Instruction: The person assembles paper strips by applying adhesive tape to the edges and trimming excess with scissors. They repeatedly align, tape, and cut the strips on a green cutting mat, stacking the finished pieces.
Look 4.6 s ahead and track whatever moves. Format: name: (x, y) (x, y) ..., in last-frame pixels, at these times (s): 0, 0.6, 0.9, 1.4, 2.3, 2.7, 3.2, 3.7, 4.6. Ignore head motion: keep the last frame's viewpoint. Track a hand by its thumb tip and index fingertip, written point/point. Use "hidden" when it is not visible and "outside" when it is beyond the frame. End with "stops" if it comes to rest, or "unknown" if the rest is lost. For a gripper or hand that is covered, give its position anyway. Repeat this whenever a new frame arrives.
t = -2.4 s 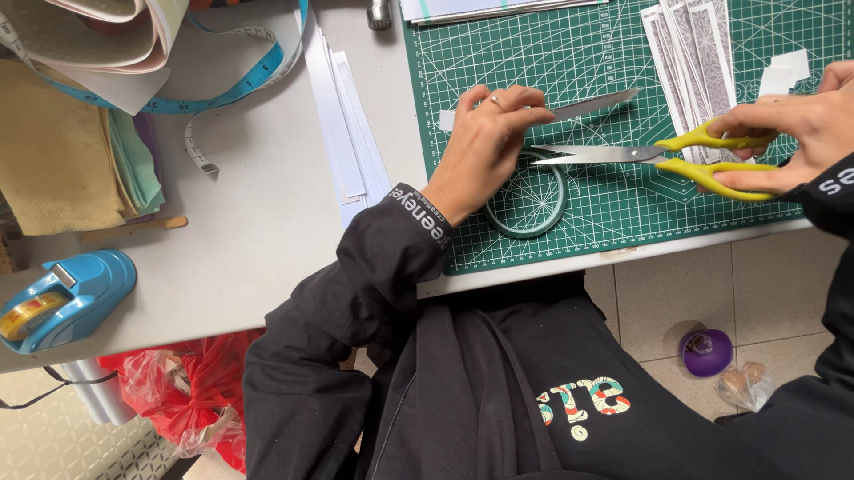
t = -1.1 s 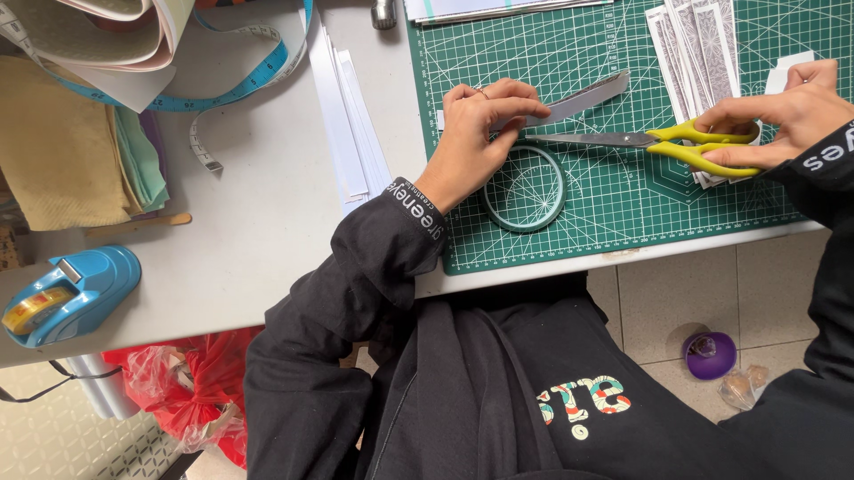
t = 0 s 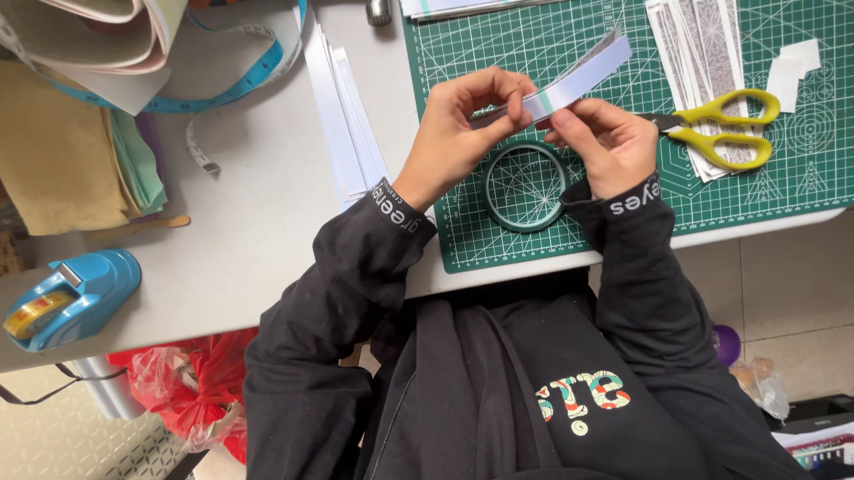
taped bundle of white paper strips: (544, 103) (539, 98) (565, 103) (553, 98) (496, 105) (484, 105) stops
green tape roll: (526, 187) (526, 187) (526, 187) (526, 187) (526, 187) (525, 188) (528, 186) (544, 196) (533, 193)
left hand: (527, 117)/(512, 119) (523, 113)/(509, 101) (530, 120)/(524, 81) (527, 110)/(526, 88) (478, 120)/(488, 93) (506, 163)/(501, 144) (530, 157)/(541, 131) (512, 209)/(484, 177) (456, 131)/(484, 108)
right hand: (561, 117)/(552, 110) (598, 94)/(576, 86) (584, 99)/(593, 79) (548, 122)/(567, 88) (589, 108)/(592, 90) (559, 162)/(574, 134) (579, 172)/(579, 152) (665, 112)/(668, 116) (558, 128)/(559, 116)

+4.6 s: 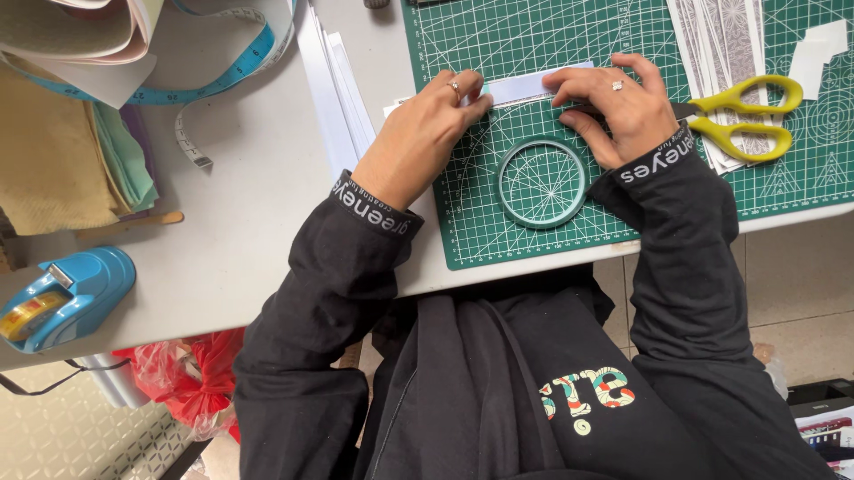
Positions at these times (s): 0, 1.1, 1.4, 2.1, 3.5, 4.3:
left hand: (458, 118)/(487, 94) (449, 111)/(460, 94) (442, 110)/(457, 77) (454, 114)/(463, 85) (452, 123)/(516, 97) (471, 118)/(541, 86)
right hand: (565, 114)/(565, 101) (570, 111)/(570, 104) (567, 112)/(572, 103) (571, 108)/(574, 106) (584, 118)/(587, 111) (588, 72)/(597, 72)

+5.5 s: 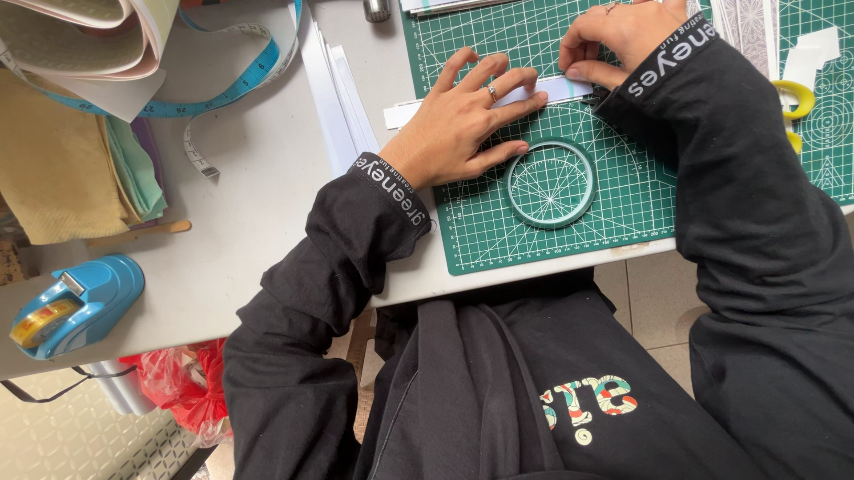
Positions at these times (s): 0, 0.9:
right hand: (572, 75)/(575, 59) (587, 66)/(598, 35)

